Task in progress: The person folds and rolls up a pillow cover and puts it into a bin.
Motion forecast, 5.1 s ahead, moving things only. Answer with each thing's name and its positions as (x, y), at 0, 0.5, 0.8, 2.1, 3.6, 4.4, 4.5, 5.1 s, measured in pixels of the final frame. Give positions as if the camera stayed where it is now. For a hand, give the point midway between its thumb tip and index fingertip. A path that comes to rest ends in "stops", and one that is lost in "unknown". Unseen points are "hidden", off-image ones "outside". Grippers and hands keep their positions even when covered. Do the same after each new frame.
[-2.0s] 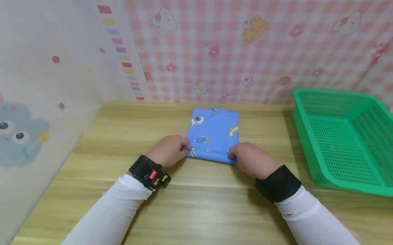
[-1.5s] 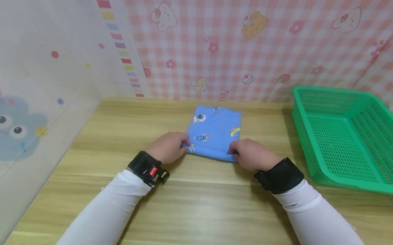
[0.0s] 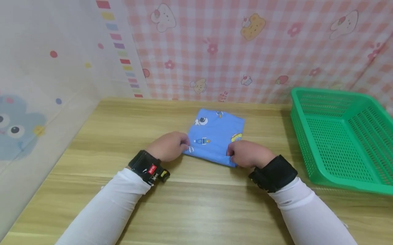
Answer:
blue patterned pillow cover: (216, 137) (216, 137) (213, 135) (212, 133) (211, 132) (210, 131) stops
left hand: (189, 146) (190, 149) (191, 153) (191, 141) (191, 141) (188, 144) (187, 143) (188, 137)
right hand: (227, 157) (228, 156) (226, 157) (224, 148) (225, 147) (224, 149) (224, 148) (224, 145)

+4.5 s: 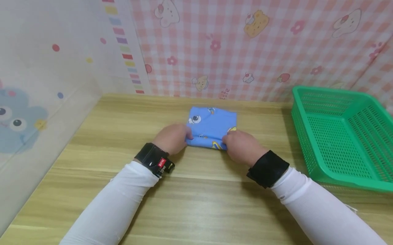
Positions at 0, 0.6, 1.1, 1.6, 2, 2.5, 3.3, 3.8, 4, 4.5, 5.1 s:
left hand: (189, 140) (190, 134) (190, 134) (190, 139) (189, 136) (189, 140) (188, 138) (188, 134) stops

